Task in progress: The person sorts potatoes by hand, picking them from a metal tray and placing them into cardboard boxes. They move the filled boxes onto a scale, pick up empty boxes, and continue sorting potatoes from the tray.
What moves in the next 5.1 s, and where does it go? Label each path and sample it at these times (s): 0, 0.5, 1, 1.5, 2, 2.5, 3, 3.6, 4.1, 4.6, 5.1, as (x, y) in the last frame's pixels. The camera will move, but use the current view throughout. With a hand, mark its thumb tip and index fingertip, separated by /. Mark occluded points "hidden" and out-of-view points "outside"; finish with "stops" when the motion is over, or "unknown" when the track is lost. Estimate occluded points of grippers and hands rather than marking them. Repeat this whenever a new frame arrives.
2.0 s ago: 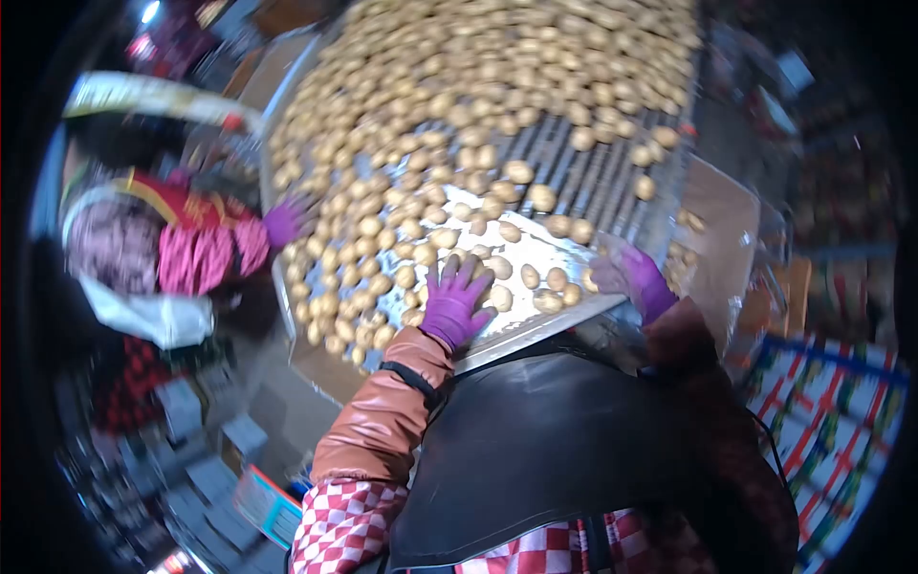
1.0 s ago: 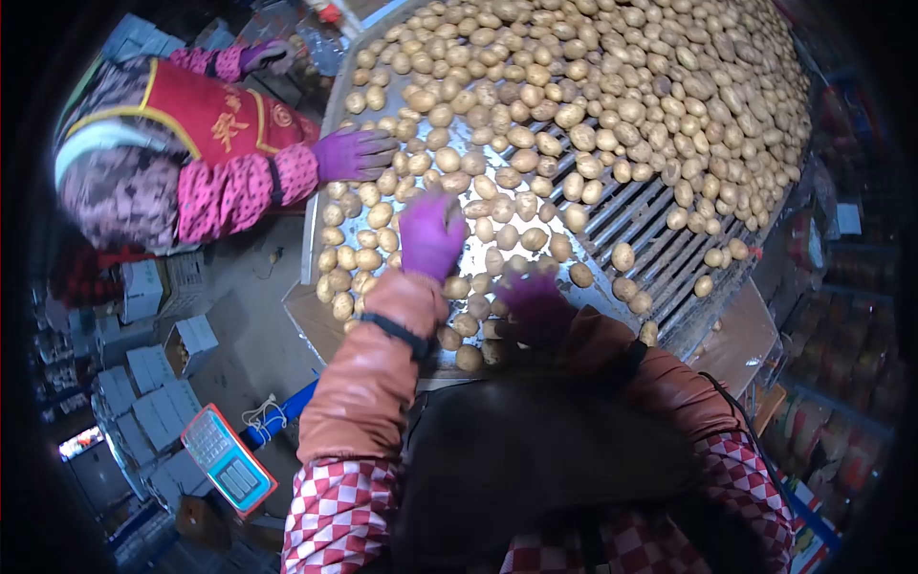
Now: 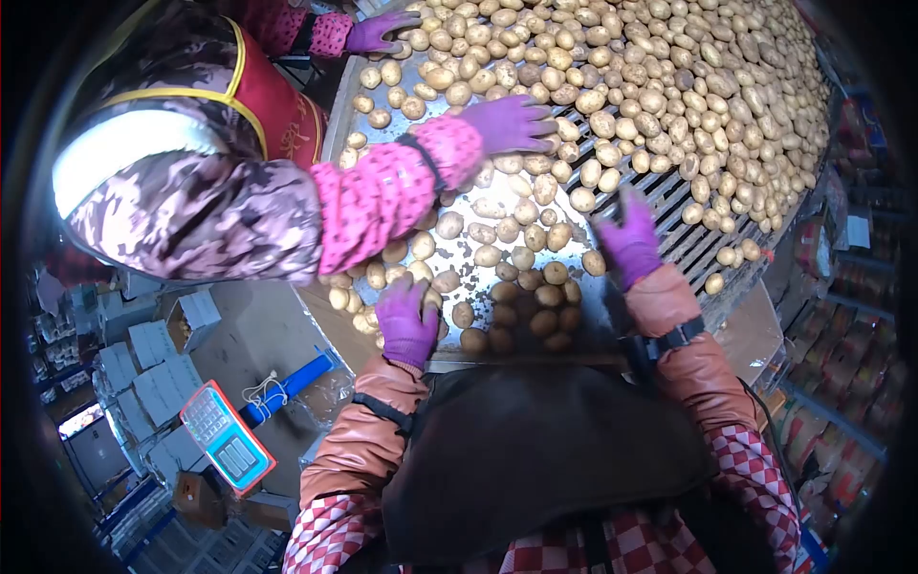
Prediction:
handful of small yellow potatoes: hidden hidden hidden hidden hidden hidden hidden (654, 128) (648, 149) (642, 170) (575, 298)
left hand: (437, 305)/(434, 279) (491, 274)/(491, 232) (451, 339)/(457, 301) (448, 206)/(428, 177) (471, 314)/(464, 270) (481, 286)/(475, 257) (564, 163)/(568, 148) (561, 165)/(561, 157) (499, 163)/(501, 152) (494, 180)/(497, 167) (576, 336)/(588, 299)
right hand: (586, 228)/(602, 198) (583, 265)/(589, 231) (530, 306)/(525, 296) (520, 252)/(517, 235) (617, 289)/(615, 283) (589, 184)/(582, 166) (576, 201)/(580, 186) (640, 132)/(643, 123) (631, 151)/(626, 145) (638, 164)/(633, 153) (592, 283)/(563, 279)

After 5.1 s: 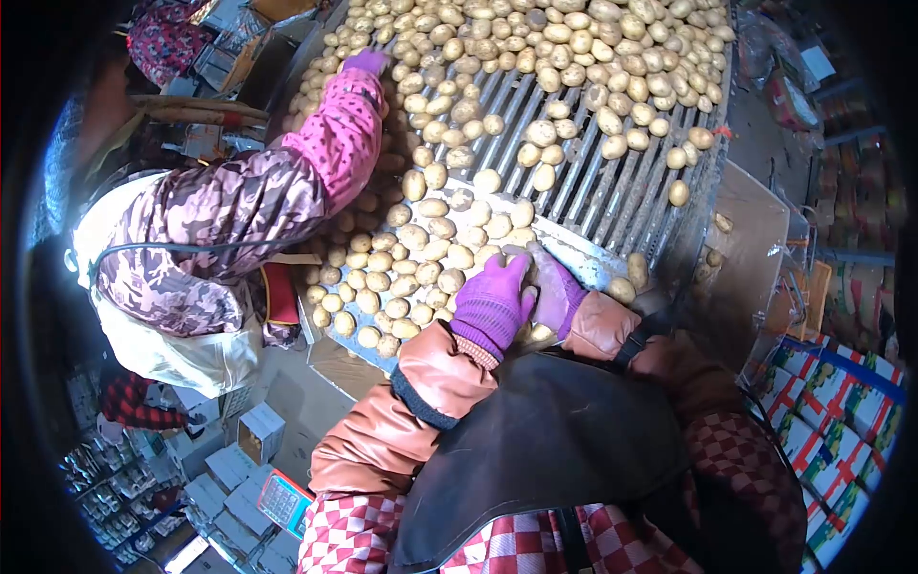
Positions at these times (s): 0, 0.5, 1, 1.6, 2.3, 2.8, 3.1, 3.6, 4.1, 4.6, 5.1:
handful of small yellow potatoes: (516, 264) (575, 325) hidden hidden hidden hidden hidden hidden hidden hidden hidden
left hand: (528, 295)/(524, 258) (462, 290)/(451, 257) (469, 297)/(456, 257) (429, 350)/(418, 325) (384, 283)/(371, 269) (417, 291)/(402, 274) (457, 306)/(452, 281) (416, 182)/(396, 166) (461, 309)/(441, 279) (457, 322)/(455, 302) (444, 265)/(437, 245)
right hand: (530, 245)/(503, 255) (599, 303)/(563, 298) (726, 441)/(722, 425) (615, 268)/(597, 260) (509, 294)/(483, 265) (520, 242)/(508, 223) (487, 206)/(477, 183) (495, 295)/(479, 271) (469, 156)/(465, 127) (495, 268)/(483, 245) (535, 309)/(537, 287)

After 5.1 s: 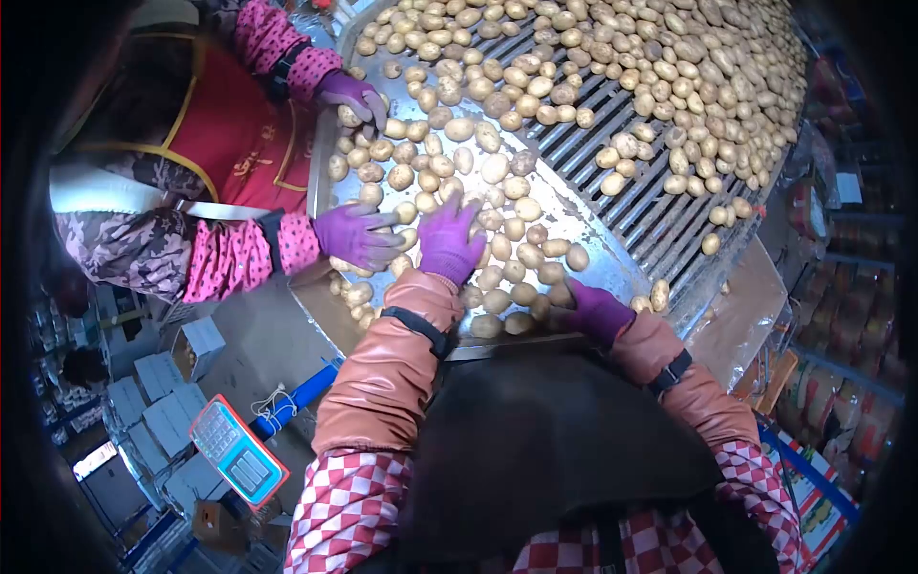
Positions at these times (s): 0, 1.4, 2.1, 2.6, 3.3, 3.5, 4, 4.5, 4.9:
small oblong yellow potato: hidden (528, 270) (713, 321) hidden hidden hidden hidden hidden hidden
round pale yellow potato: hidden hidden hidden (469, 129) (469, 129) (469, 129) (543, 170) (626, 230) hidden
left hand: (477, 239)/(478, 214) (420, 256)/(413, 239) (470, 233)/(456, 189) (512, 308)/(509, 266) (467, 298)/(443, 262) (463, 295)/(440, 260) (457, 202)/(431, 174) (455, 289)/(448, 256) (479, 327)/(469, 291)
right hand: (559, 317)/(563, 294) (517, 286)/(510, 256) (707, 315)/(705, 305) (603, 270)/(615, 237) (476, 155)/(469, 133) (486, 158)/(474, 142) (496, 215)/(502, 204) (620, 247)/(608, 242) (737, 303)/(742, 293)

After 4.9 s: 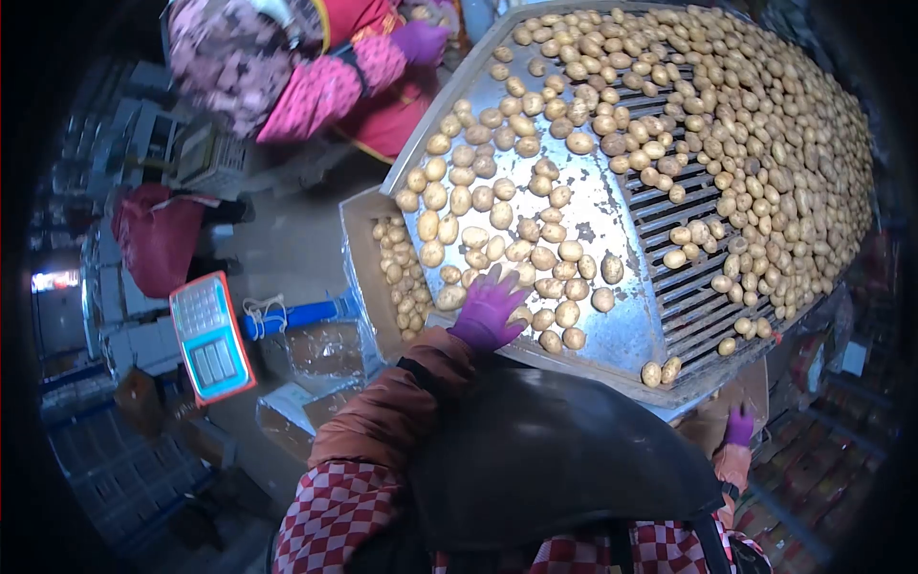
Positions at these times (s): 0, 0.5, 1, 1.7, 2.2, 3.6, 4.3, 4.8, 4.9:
oval tan potato: hidden hidden hidden hidden (394, 271) (663, 326) hidden hidden hidden
left hand: (520, 325)/(527, 289) (487, 383)/(486, 356) (515, 351)/(526, 325) (408, 272)/(404, 279) (406, 285)/(389, 255) (533, 266)/(528, 226) (491, 275)/(492, 247) (556, 221)/(568, 185) (526, 248)/(545, 218)
right hand: (728, 406)/(735, 399) (533, 276)/(548, 239) (570, 301)/(571, 268) (631, 341)/(638, 317) (533, 299)/(537, 269) (670, 327)/(664, 311) (619, 253)/(641, 225) (606, 287)/(606, 255) (626, 286)/(628, 255)

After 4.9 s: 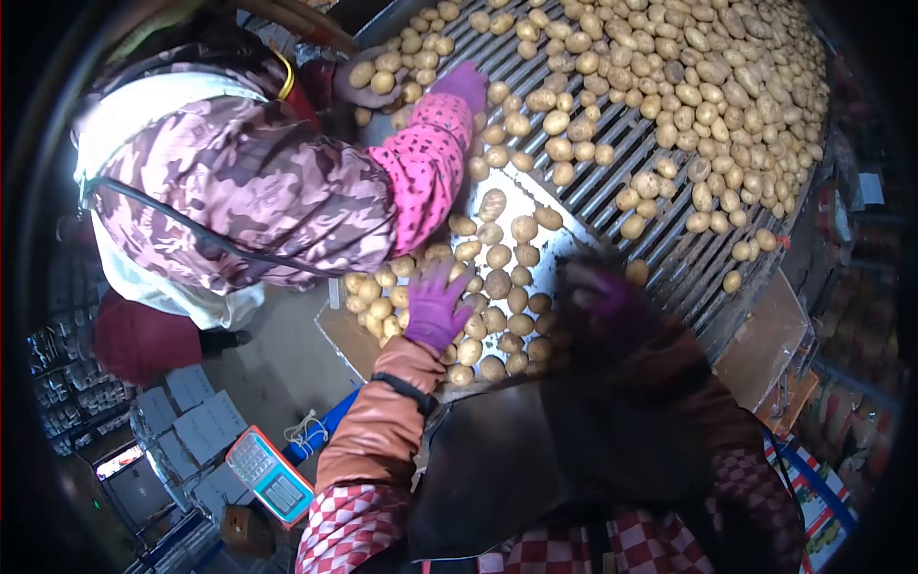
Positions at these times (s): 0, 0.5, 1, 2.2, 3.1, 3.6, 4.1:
left hand: (470, 304)/(472, 268) (488, 367)/(489, 342) (491, 295)/(482, 282) (481, 236)/(462, 212) (457, 336)/(433, 307) (523, 364)/(528, 328) (444, 371)/(430, 339)
right hand: (578, 302)/(566, 269) (589, 313)/(594, 277) (548, 334)/(536, 312) (698, 325)/(684, 327) (662, 308)/(657, 285) (607, 340)/(613, 315) (513, 244)/(522, 211)

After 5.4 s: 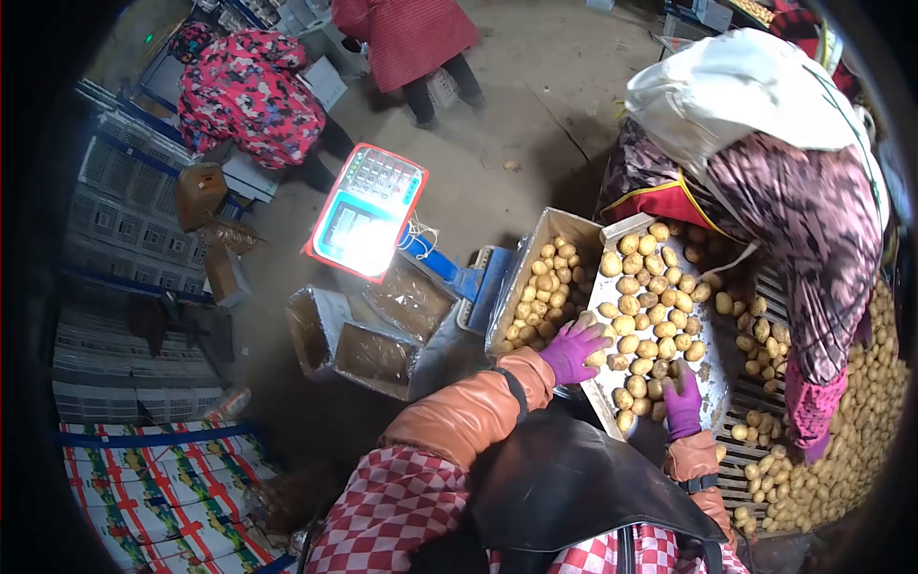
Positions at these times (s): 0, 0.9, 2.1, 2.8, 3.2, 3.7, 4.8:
small yellow potato: hidden hidden (707, 398) outside hidden hidden hidden
left hand: (592, 374)/(609, 341) (625, 384)/(647, 367) (640, 394)/(659, 380) (697, 399)/(718, 373) (652, 418)/(684, 396) (626, 400)/(659, 363) (635, 399)/(665, 359)
right hand: (662, 386)/(678, 362) (669, 408)/(686, 398) (695, 410)/(716, 396) (675, 570)/outside (701, 464)/(717, 462) (708, 426)/(721, 421) (779, 436)/(787, 431)

